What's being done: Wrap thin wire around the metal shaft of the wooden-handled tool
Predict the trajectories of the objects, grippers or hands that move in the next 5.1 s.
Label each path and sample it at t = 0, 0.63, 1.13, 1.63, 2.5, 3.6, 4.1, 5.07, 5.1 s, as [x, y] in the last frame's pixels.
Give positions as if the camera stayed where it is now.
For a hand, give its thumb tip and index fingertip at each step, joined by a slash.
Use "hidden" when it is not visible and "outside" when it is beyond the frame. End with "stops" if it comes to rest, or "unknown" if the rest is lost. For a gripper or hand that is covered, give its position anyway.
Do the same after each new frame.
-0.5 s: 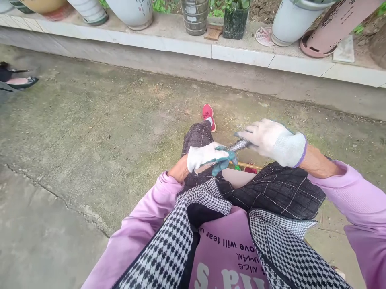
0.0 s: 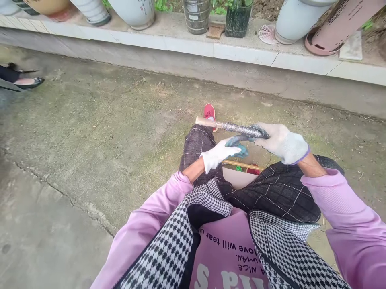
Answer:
wooden stick wrapped with thick coil of silver wire: [234, 128] [248, 114] [262, 106] [248, 169] hidden [256, 104] [258, 157] [256, 162] [255, 162]
left hand: [245, 150]/[247, 144] [234, 156]/[236, 158] [227, 148]/[230, 150] [229, 135]/[229, 136] [235, 141]/[237, 145] [245, 152]/[248, 155] [232, 139]/[234, 142] [233, 139]/[236, 143] [235, 141]/[238, 144]
right hand: [252, 138]/[248, 136] [253, 132]/[255, 129] [260, 127]/[260, 127] [267, 179]/[258, 170] unknown

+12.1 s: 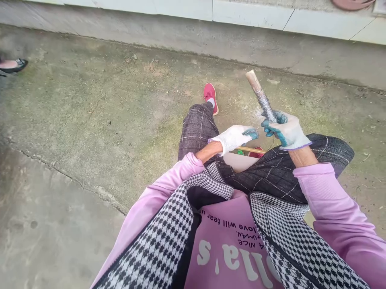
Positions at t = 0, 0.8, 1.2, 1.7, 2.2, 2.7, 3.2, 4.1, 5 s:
wooden stick wrapped with thick coil of silver wire: [262, 98] [251, 147] [264, 96] [260, 106] [254, 139] [251, 123] [250, 117] [255, 116] [264, 101]
left hand: [252, 137]/[254, 140] [238, 126]/[240, 129] [248, 134]/[252, 135] [246, 142]/[250, 143] [236, 133]/[238, 136] [240, 135]/[243, 137] [244, 137]/[247, 141] [246, 137]/[246, 141] [249, 136]/[250, 141]
right hand: [262, 124]/[263, 115] [266, 157]/[262, 149] [264, 124]/[267, 115] [263, 127]/[265, 119] [272, 147]/[271, 147] [259, 141]/[257, 135] [255, 139]/[259, 134] [266, 129]/[264, 124] [265, 128]/[268, 119]

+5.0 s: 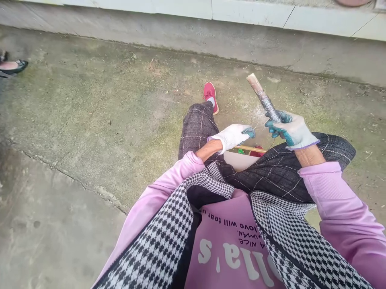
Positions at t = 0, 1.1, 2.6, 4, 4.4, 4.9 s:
wooden stick wrapped with thick coil of silver wire: [264, 100] [255, 130] [258, 127] [257, 137] [283, 82] [259, 115]
left hand: [249, 136]/[251, 140] [243, 131]/[246, 136] [241, 129]/[245, 132] unknown
right hand: [265, 127]/[268, 118] [263, 143]/[265, 137] [274, 135]/[273, 134] [269, 148]/[267, 139] [271, 118]/[273, 105] [270, 128]/[269, 126]

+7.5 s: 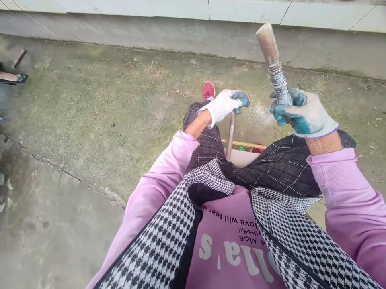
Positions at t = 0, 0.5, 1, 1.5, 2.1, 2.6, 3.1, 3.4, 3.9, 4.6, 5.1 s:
wooden stick wrapped with thick coil of silver wire: [276, 71] [346, 3] [317, 28] [252, 98] [248, 105] [246, 111] [248, 136] [245, 108] [252, 113] [244, 134] [244, 116]
wooden spool stick with a little thin wire: [232, 132] [242, 118] [233, 128] [227, 135] hidden hidden hidden hidden hidden hidden hidden
left hand: [242, 104]/[246, 106] [272, 41]/[278, 47] [260, 88]/[263, 95] [231, 125]/[232, 128] [228, 124]/[228, 125] [235, 129]/[236, 129] [230, 127]/[230, 126] [234, 128]/[235, 130] [232, 134]/[235, 136] [229, 123]/[225, 123] [231, 132]/[231, 133]
right hand: [272, 114]/[272, 100] [300, 76]/[311, 54] [289, 88]/[295, 70] [256, 119]/[257, 112] unknown

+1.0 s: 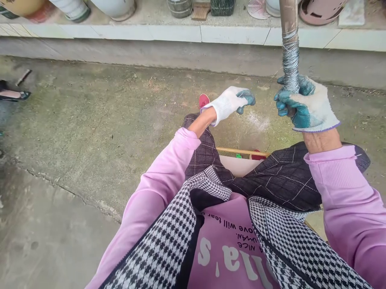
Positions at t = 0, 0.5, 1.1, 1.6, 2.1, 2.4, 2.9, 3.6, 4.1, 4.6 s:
wooden stick wrapped with thick coil of silver wire: [291, 52] [244, 108] [242, 115] [240, 120] [243, 144] [238, 118] [246, 122] [238, 142] [238, 125] [239, 141]
wooden spool stick with a little thin wire: [228, 137] [223, 143] hidden hidden hidden hidden hidden hidden hidden hidden
left hand: [250, 100]/[253, 106] [227, 134]/[227, 137] [223, 133]/[224, 134] [230, 137]/[231, 138] [225, 136]/[226, 135] [230, 137]/[230, 138] [227, 143]/[231, 144] [224, 132]/[220, 132] [227, 141]/[227, 141] [223, 138]/[223, 138]
right hand: [274, 100]/[278, 84] [249, 127]/[249, 121] unknown

